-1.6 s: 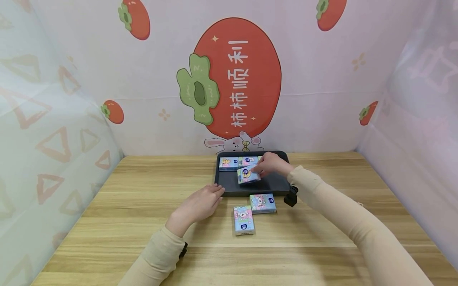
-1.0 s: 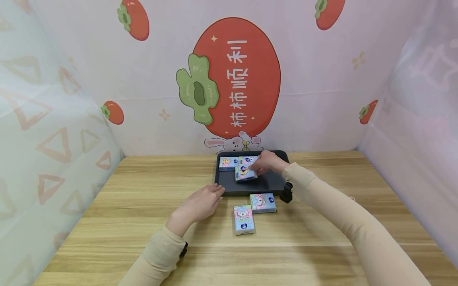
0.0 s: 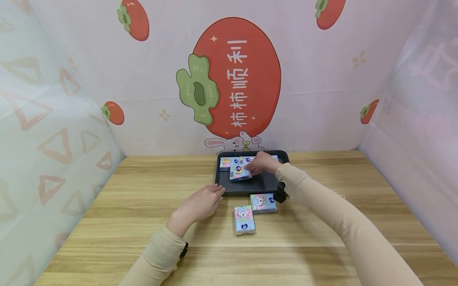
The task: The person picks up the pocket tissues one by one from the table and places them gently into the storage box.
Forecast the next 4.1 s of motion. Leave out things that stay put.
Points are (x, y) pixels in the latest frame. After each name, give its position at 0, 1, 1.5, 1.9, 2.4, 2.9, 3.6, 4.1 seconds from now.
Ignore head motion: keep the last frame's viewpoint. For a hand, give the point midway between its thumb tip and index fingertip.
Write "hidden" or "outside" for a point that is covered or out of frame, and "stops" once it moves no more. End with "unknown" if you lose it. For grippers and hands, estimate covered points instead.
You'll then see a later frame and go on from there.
blue tissue pack with yellow cartoon: (240, 172) (235, 173) (231, 173) stops
right hand: (244, 168) (239, 169) (236, 170) (234, 170) (233, 169) (233, 170) (234, 171) (237, 169)

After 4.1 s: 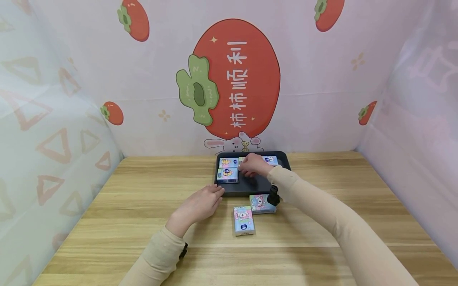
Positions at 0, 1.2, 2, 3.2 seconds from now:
right hand: (236, 170) (251, 177) (258, 188) (267, 200)

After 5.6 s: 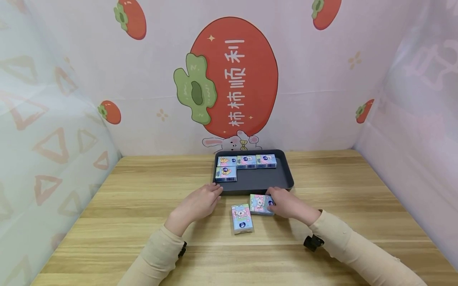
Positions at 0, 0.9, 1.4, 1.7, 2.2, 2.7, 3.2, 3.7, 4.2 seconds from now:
blue tissue pack with pink cartoon: (262, 204) (263, 205) (263, 205) (264, 205) (264, 205) (265, 202) (266, 200) (266, 199) (267, 196)
right hand: (264, 203) (264, 204) (265, 205) (266, 205) (267, 203) (269, 199) (269, 196) (269, 193) (270, 189)

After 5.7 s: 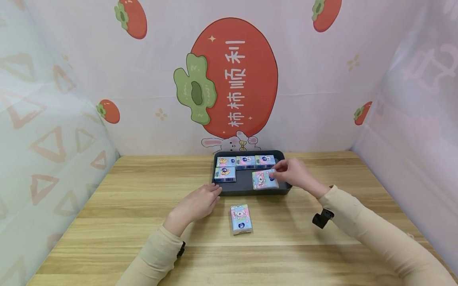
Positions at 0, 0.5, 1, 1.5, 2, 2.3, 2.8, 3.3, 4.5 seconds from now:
blue tissue pack with pink cartoon: (265, 180) (264, 176) (263, 173) (261, 172) (258, 172) (257, 172) (254, 171) (251, 171) (248, 171)
right hand: (269, 174) (268, 169) (265, 166) (263, 165) (260, 165) (259, 166) (256, 165) (253, 165) (252, 165)

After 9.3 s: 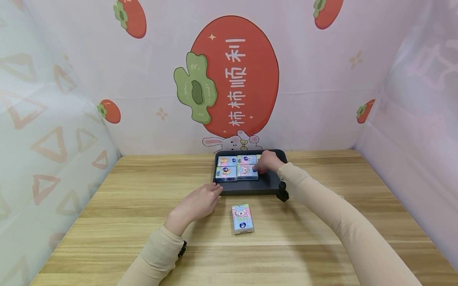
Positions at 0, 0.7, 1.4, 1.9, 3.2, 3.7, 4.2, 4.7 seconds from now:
right hand: (253, 167) (253, 168) (255, 167) (255, 177) (247, 208) (243, 221) stops

